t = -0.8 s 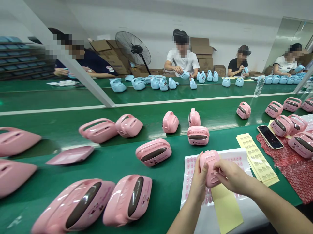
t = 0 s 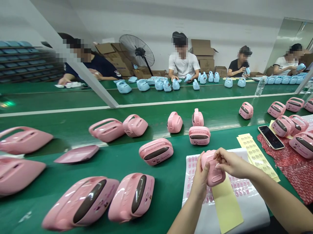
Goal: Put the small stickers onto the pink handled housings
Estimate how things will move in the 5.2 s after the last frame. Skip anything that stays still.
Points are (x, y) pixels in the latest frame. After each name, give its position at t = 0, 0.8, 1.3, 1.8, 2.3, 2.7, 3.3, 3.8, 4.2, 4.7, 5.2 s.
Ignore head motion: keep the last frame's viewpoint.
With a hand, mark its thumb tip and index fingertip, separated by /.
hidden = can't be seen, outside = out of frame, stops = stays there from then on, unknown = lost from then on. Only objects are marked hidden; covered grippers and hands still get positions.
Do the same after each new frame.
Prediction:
pink handled housing: (213, 168) (213, 168) (215, 170) (205, 172) (204, 175) (190, 181) (167, 185) (183, 171) (182, 174) (189, 172) (210, 184)
left hand: (207, 160)/(206, 151) (211, 163)/(206, 151) (218, 170)/(206, 152) (202, 163)/(202, 155) (204, 175)/(196, 159) (174, 176)/(182, 167) (149, 190)/(155, 172) (171, 174)/(184, 158) (174, 175)/(186, 158) (178, 172)/(186, 158) (207, 206)/(200, 168)
right hand: (217, 167)/(215, 162) (217, 163)/(212, 163) (228, 155)/(224, 159) (210, 173)/(212, 149) (205, 185)/(212, 153) (210, 164)/(209, 148) (197, 160)/(192, 157) (190, 167)/(198, 157) (194, 166)/(195, 160) (211, 151)/(218, 137) (214, 171)/(204, 155)

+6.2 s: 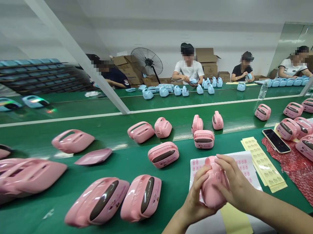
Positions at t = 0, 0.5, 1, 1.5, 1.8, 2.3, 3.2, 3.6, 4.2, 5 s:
pink handled housing: (215, 185) (226, 195) (240, 115) stops
pink handled housing: (217, 120) (217, 120) (217, 120) (217, 120) (227, 121) (199, 180) (203, 173) (203, 174) (211, 175) (216, 175)
left hand: (211, 207)/(201, 178) outside/(208, 173) (222, 188)/(222, 170) (218, 185)/(219, 167) (223, 190)/(219, 167) (181, 182)/(190, 169) (195, 163)/(201, 161) (196, 164)/(200, 161) (201, 166)/(203, 160) (208, 167)/(206, 159)
right hand: (216, 181)/(213, 159) (224, 172)/(215, 161) (245, 118)/(250, 110) (219, 116)/(227, 109) (236, 119)/(240, 113) (219, 162)/(219, 152) (223, 179)/(219, 181) (222, 180)/(221, 181) (220, 174)/(226, 174) (217, 174)/(223, 174)

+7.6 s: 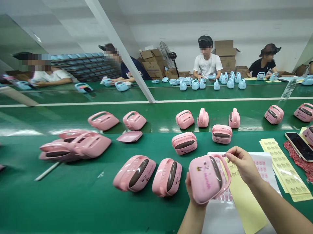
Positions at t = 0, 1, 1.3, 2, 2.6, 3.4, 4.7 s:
pink handled housing: (208, 178) (220, 167) (221, 168) (222, 167) (239, 178) (243, 182) (269, 112)
pink handled housing: (234, 118) (234, 118) (234, 118) (234, 118) (234, 118) (234, 118) (245, 117)
yellow sticker sheet: (244, 198) (244, 198) (244, 198) (244, 198) (244, 198) (244, 198) (234, 172)
left hand: (192, 168)/(206, 162) (204, 167)/(214, 160) (205, 167)/(215, 160) (207, 163)/(214, 155) (236, 199)/(228, 161) (235, 201)/(236, 170) (237, 163)/(240, 166)
right hand: (225, 154)/(227, 157) (229, 167)/(228, 171) (230, 166)/(229, 172) (241, 167)/(237, 154) (238, 171)/(233, 159) (244, 179)/(233, 156) (247, 112)/(250, 113)

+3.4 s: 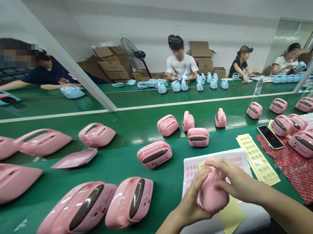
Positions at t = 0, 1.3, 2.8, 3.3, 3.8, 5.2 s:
pink handled housing: (214, 189) (242, 111) stops
pink handled housing: (221, 118) (222, 118) (230, 133) stops
yellow sticker sheet: (228, 208) (210, 174) (193, 198) stops
left hand: (213, 208)/(211, 175) (215, 166)/(219, 168) (212, 174)/(212, 156) (226, 182)/(222, 157) (224, 178)/(216, 166) (199, 168)/(196, 159)
right hand: (219, 182)/(206, 161) (224, 113)/(227, 113) (243, 161)/(238, 160) unknown

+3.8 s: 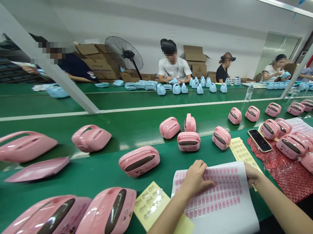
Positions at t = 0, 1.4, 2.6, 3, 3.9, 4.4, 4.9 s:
pink handled housing: (222, 138) (221, 139) (196, 179) (192, 172) (192, 176) (206, 194) (205, 194)
left hand: (215, 185)/(207, 173) (189, 175)/(186, 166) (180, 174)/(191, 168) (177, 175)/(187, 163) (177, 176)/(191, 165) (203, 220)/(199, 174) (198, 219)/(196, 176)
right hand: (230, 163)/(227, 165) (225, 142)/(225, 140) (229, 162)/(226, 164) (223, 164)/(224, 167) (209, 165)/(217, 169) (208, 178)/(206, 170) (214, 185)/(207, 178)

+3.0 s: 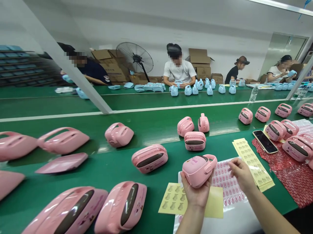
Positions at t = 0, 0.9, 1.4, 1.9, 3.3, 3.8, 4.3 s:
pink handled housing: (199, 170) (199, 173) (213, 190) (212, 190) hidden (186, 174) (177, 178)
yellow sticker sheet: (188, 200) (188, 200) (188, 200) (188, 200) (247, 157) (246, 160) (247, 158)
left hand: (184, 172)/(193, 161) (185, 173)/(197, 162) (209, 216)/(206, 171) (205, 214)/(203, 173) unknown
right hand: (228, 162)/(229, 166) (214, 163)/(223, 168) (214, 175)/(212, 167) (220, 182)/(214, 175) (252, 160)/(252, 160) (245, 163)/(241, 154) (237, 161)/(232, 154)

